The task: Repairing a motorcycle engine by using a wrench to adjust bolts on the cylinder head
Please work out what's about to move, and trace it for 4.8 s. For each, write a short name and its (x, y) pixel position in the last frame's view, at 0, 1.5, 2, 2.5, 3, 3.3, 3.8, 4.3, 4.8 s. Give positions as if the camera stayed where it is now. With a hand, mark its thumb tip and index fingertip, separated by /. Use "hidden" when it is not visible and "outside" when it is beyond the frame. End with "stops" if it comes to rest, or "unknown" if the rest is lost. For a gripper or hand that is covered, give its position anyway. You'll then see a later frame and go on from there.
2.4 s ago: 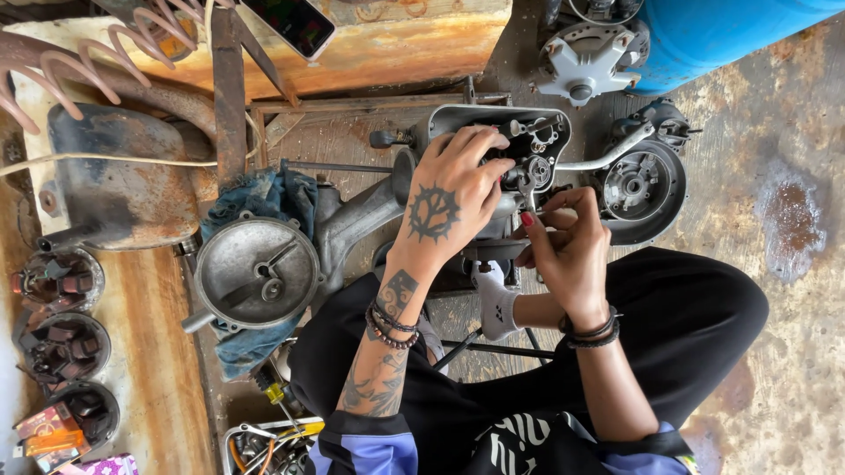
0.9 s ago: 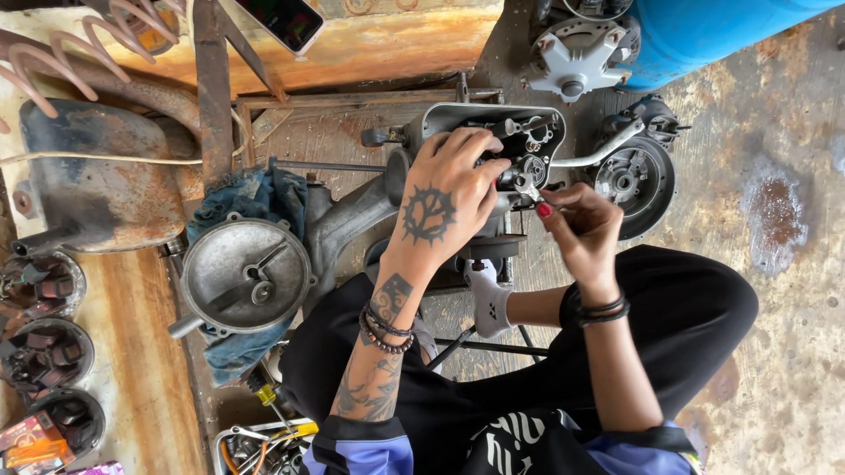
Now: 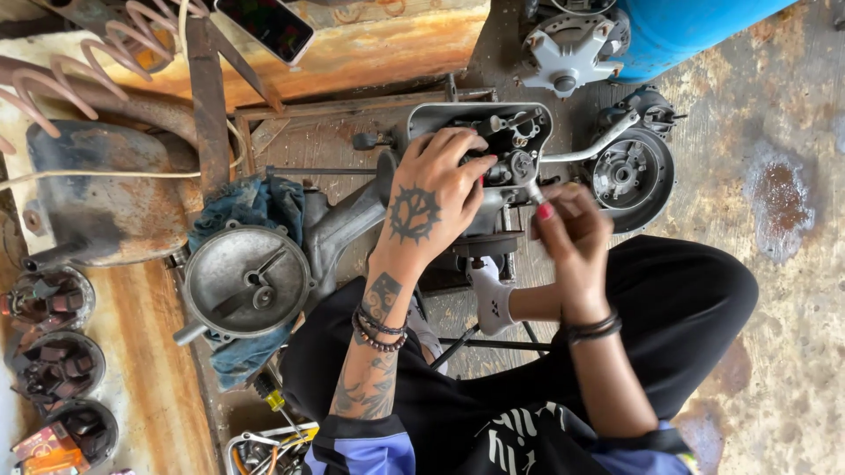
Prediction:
silver combination wrench: (548, 218) (502, 230) (485, 229) (550, 210) (555, 180) (553, 185) (528, 211) (501, 221) (570, 205)
right hand: (540, 206)/(535, 200) (509, 211)/(499, 219) (501, 214)/(488, 219) (539, 206)/(538, 197) (545, 180)/(547, 178) (542, 184)/(546, 183) (527, 206)/(525, 210) (507, 215)/(503, 215) (559, 201)/(552, 186)

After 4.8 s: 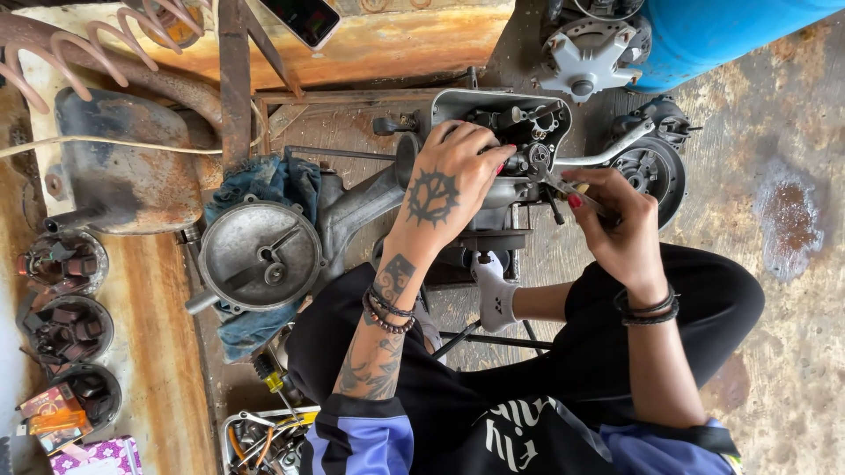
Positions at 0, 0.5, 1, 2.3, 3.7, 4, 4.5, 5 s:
silver combination wrench: (584, 201) (575, 188) (550, 211) (592, 182) (504, 219) (511, 228) (580, 194) (573, 182)
right hand: (573, 197)/(567, 181) (560, 182)/(556, 180) (544, 203)/(540, 199) (578, 188)/(585, 176) (513, 207)/(514, 215) (522, 209)/(519, 215) (562, 191)/(569, 185) (556, 182)/(563, 179)

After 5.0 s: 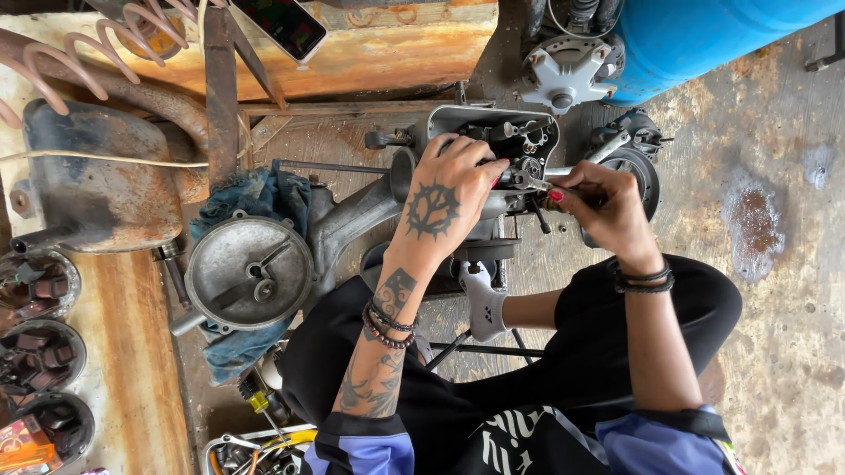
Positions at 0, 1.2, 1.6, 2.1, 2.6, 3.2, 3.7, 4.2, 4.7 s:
silver combination wrench: (564, 193) (490, 227) (549, 225) (568, 200) (549, 210) (554, 226) (569, 195) (566, 186) (557, 203)
left hand: (487, 174)/(501, 167) (485, 177)/(503, 168) (484, 175)/(503, 167) (484, 177)/(501, 168) (483, 176)/(501, 169) (470, 167)/(501, 142) (480, 175)/(497, 166) stops
right hand: (548, 193)/(554, 190) (496, 210)/(480, 234) (549, 222)/(534, 222) (554, 191)/(546, 206) (542, 198)/(532, 222) (552, 213)/(540, 228) (562, 194)/(558, 188) (554, 188)/(555, 187) (549, 198)/(547, 198)

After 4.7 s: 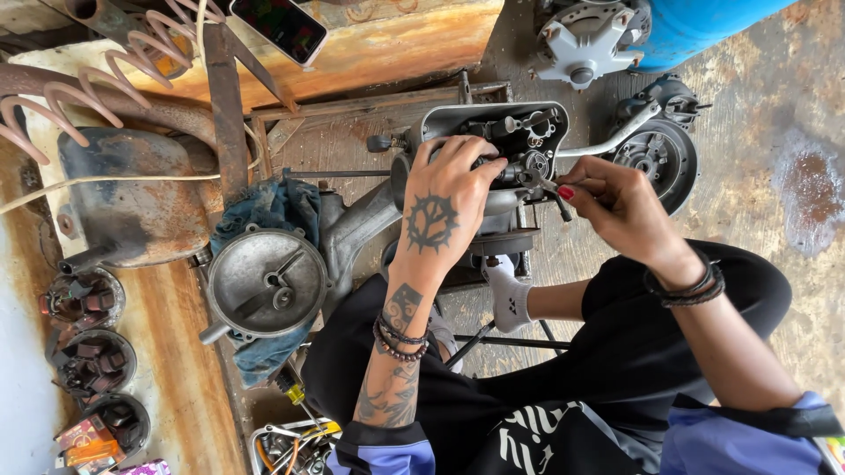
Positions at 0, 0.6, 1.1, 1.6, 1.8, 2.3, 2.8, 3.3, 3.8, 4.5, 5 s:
silver combination wrench: (570, 197) (544, 221) (580, 207) (578, 177) (578, 172) (572, 176) (550, 213) (507, 227) (551, 225) (571, 180) (558, 204)
right hand: (561, 191)/(559, 191) (546, 212)/(540, 211) (565, 204)/(567, 187) (574, 182)/(567, 179) (577, 176)/(563, 173) (569, 182)/(561, 181) (545, 206)/(547, 202) (511, 215)/(515, 216) (554, 216)/(543, 208) (564, 182)/(567, 177) (551, 197)/(551, 201)

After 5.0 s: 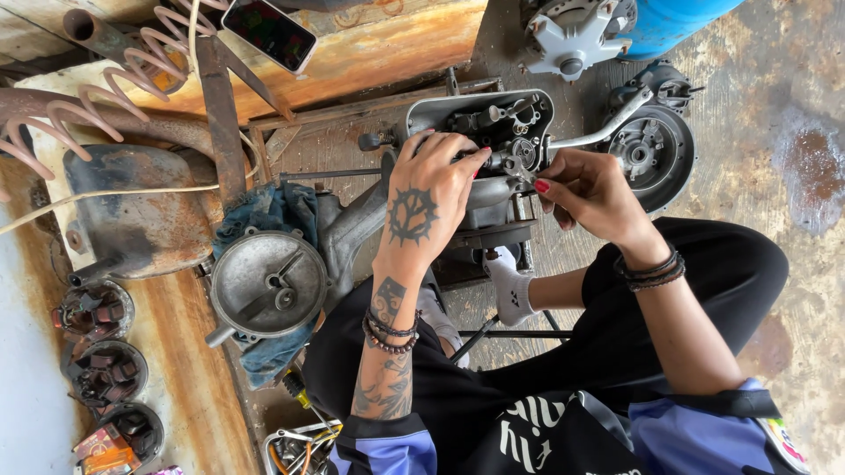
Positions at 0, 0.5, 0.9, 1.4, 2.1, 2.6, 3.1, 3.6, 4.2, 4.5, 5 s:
silver combination wrench: (548, 191) (524, 212) (494, 220) (486, 211) (564, 171) (560, 169) (549, 191) (537, 204) (496, 218) (490, 220) (570, 188)
right hand: (540, 185)/(540, 189) (518, 197)/(521, 206) (499, 200)/(495, 211) (500, 197)/(492, 206) (553, 172)/(555, 167) (551, 170)/(550, 174) (542, 185)/(540, 189) (535, 193)/(532, 199) (505, 199)/(503, 205) (505, 201)/(502, 205) (557, 184)/(557, 170)

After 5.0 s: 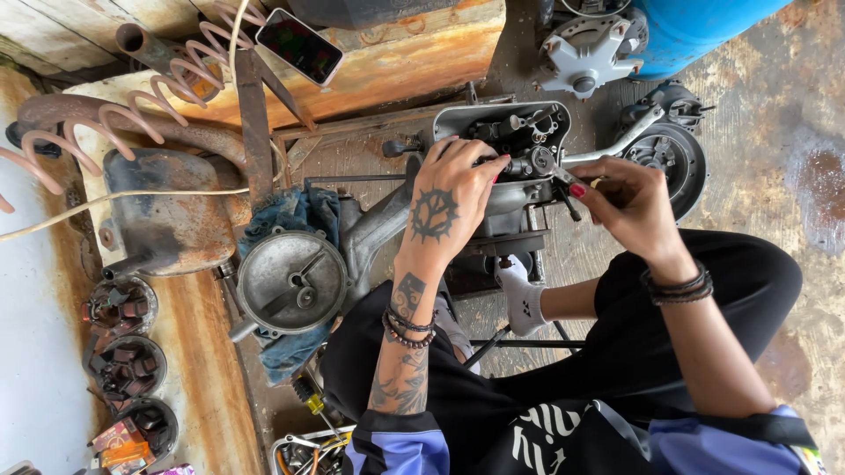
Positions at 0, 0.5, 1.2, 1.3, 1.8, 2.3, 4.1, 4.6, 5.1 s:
silver combination wrench: (586, 194) (581, 170) (568, 194) (558, 208) (516, 220) (612, 205) hidden hidden (653, 175)
left hand: (489, 173)/(506, 164) (496, 167)/(508, 159) (489, 173)/(507, 163) (488, 173)/(506, 162) (489, 174)/(506, 163) (497, 181)/(514, 151) (308, 113)/(309, 66) (317, 114)/(304, 52) (283, 79)/(275, 35)
right hand: (573, 191)/(573, 177) (582, 172)/(565, 166) (560, 192)/(552, 196) (550, 201)/(546, 205) (518, 203)/(510, 213) (607, 199)/(598, 201) (770, 143)/(769, 149) unknown

